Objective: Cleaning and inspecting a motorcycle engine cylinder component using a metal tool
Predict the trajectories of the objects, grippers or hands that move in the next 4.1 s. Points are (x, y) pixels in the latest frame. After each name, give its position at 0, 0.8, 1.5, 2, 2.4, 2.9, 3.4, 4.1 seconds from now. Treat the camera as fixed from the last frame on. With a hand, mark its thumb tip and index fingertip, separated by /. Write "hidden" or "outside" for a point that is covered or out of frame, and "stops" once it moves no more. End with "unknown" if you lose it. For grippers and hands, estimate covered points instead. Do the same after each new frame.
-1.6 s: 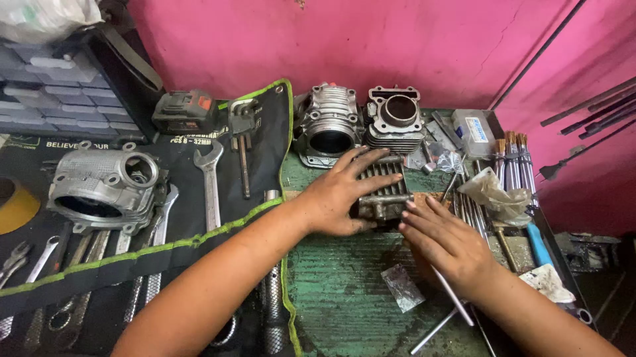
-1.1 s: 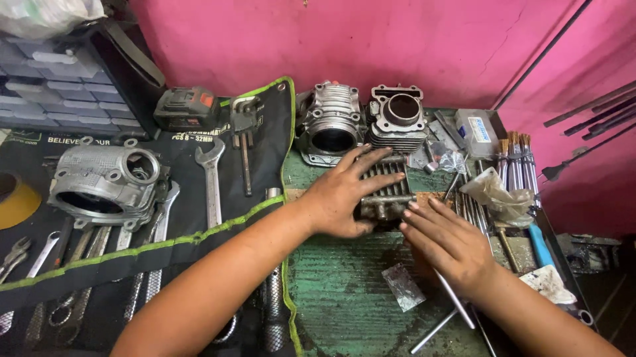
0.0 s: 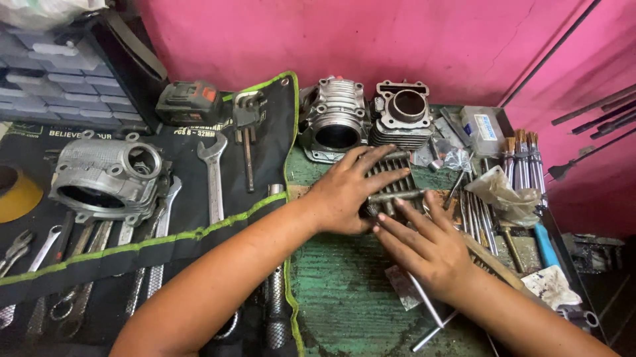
thin metal-handled brush tool: (413, 281) (419, 279) (424, 283) (428, 283) (424, 283) (418, 278) (449, 270) (449, 249)
right hand: (390, 247)/(377, 232) (390, 246)/(382, 232) (391, 252)/(383, 239) (390, 251)/(387, 231) (396, 251)/(383, 235) (391, 237)/(377, 230) (408, 234)/(402, 224) (408, 227)/(403, 216)

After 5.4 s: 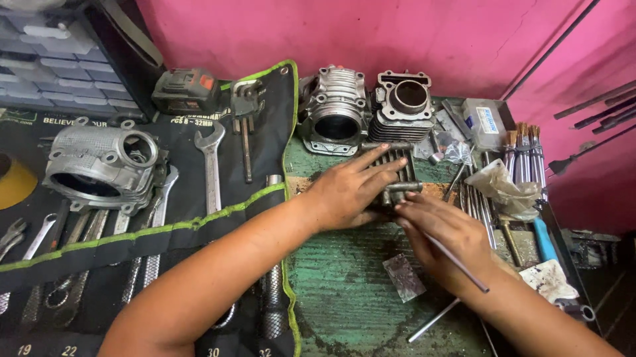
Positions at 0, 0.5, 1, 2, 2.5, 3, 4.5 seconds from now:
thin metal-handled brush tool: (440, 247) (448, 244) (456, 236) (462, 233) (453, 248) (455, 252) (462, 242)
right hand: (403, 222)/(397, 211) (403, 219)/(399, 213) (407, 217)/(400, 213) (408, 216)/(404, 209) (406, 221)/(405, 214) (408, 215)/(407, 206) (416, 212)/(411, 206)

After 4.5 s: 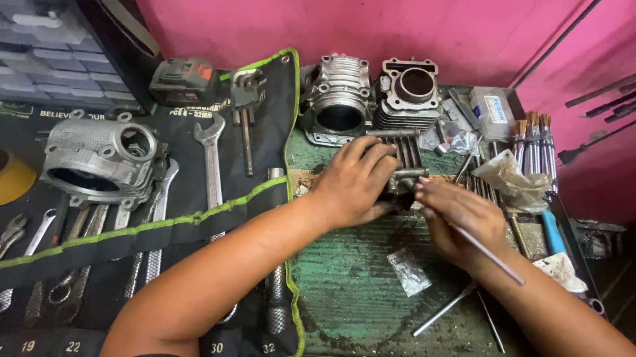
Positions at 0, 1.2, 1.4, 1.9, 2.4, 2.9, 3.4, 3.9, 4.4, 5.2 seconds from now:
thin metal-handled brush tool: (469, 238) (477, 230) (467, 241) (467, 233) (479, 223) (483, 223) (487, 233) (471, 235) (470, 254) (433, 262)
right hand: (422, 207)/(416, 201) (436, 193)/(429, 190) (417, 210)/(419, 208) (421, 199)/(416, 194) (439, 188)/(433, 186) (437, 189)/(432, 183) (438, 195)/(435, 202) (422, 204)/(421, 200) (423, 217)/(422, 210) (412, 221)/(394, 213)

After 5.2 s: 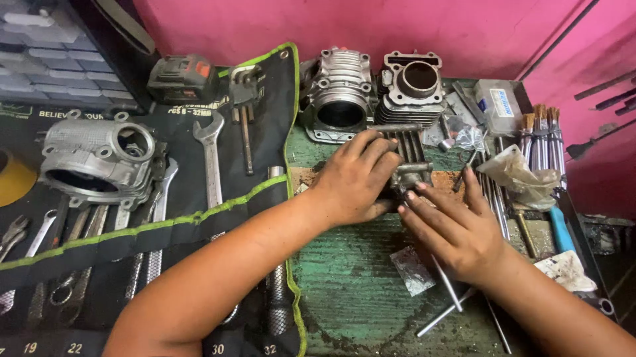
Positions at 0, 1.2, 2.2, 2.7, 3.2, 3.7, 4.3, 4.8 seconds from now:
thin metal-handled brush tool: (436, 263) (449, 264) (468, 256) (489, 242) (482, 241) (494, 239) (502, 230) (501, 224)
left hand: (383, 200)/(392, 163) (395, 201)/(390, 161) (393, 200)/(391, 161) (393, 205)/(393, 157) (393, 209)/(397, 162) (391, 212)/(396, 164) (394, 215)/(398, 170) (395, 217)/(399, 174)
right hand: (414, 221)/(396, 213) (419, 223)/(404, 215) (430, 215)/(421, 210) (454, 202)/(447, 198) (440, 201)/(438, 203) (456, 200)/(448, 203) (444, 201)/(441, 201) (445, 197)/(441, 203)

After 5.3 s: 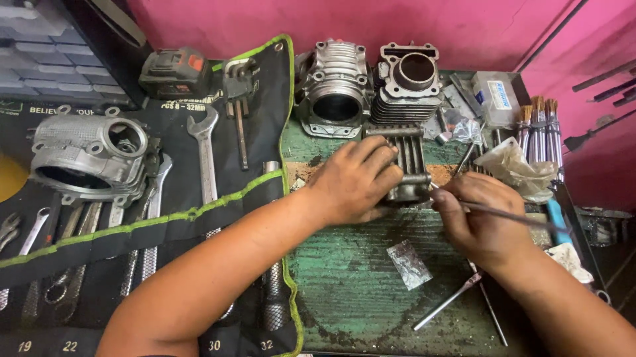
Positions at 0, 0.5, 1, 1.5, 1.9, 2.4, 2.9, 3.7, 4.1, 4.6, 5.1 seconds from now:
dark finned engine cylinder component: (400, 166) (401, 162) (399, 156) stops
thin metal-handled brush tool: (497, 212) (530, 221) (483, 241) (463, 241) (442, 246) (436, 234) (439, 247) (454, 248) (453, 244) (460, 245) (458, 239)
left hand: (386, 211)/(396, 171) (391, 206)/(395, 167) (391, 196)/(396, 152) (380, 205)/(400, 141) (382, 198)/(399, 135) (374, 200)/(403, 139) (380, 200)/(404, 148) (383, 202)/(400, 139) stops
right hand: (440, 193)/(441, 203) (471, 190)/(456, 202) (429, 214)/(432, 192) (430, 202)/(423, 191) (417, 213)/(413, 208) (429, 197)/(414, 191) (416, 216)/(409, 205) (419, 207)/(419, 200) (429, 202)/(427, 194) (432, 203)/(431, 195) (429, 201)/(427, 192)

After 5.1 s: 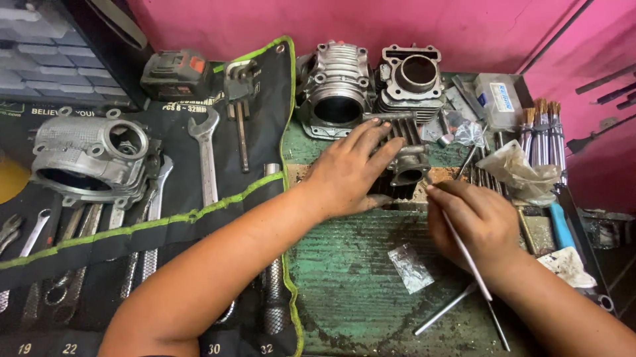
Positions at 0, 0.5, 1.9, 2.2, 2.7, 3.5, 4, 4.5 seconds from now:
thin metal-handled brush tool: (459, 242) (448, 244) (415, 240) (425, 250) (417, 242) (413, 257) (418, 257) (426, 257)
right hand: (430, 203)/(428, 194) (431, 205)/(424, 199) (402, 211)/(391, 207) (407, 220)/(391, 211) (400, 216)/(388, 205) (395, 227)/(386, 220) (396, 231)/(389, 214) (407, 229)/(397, 210)

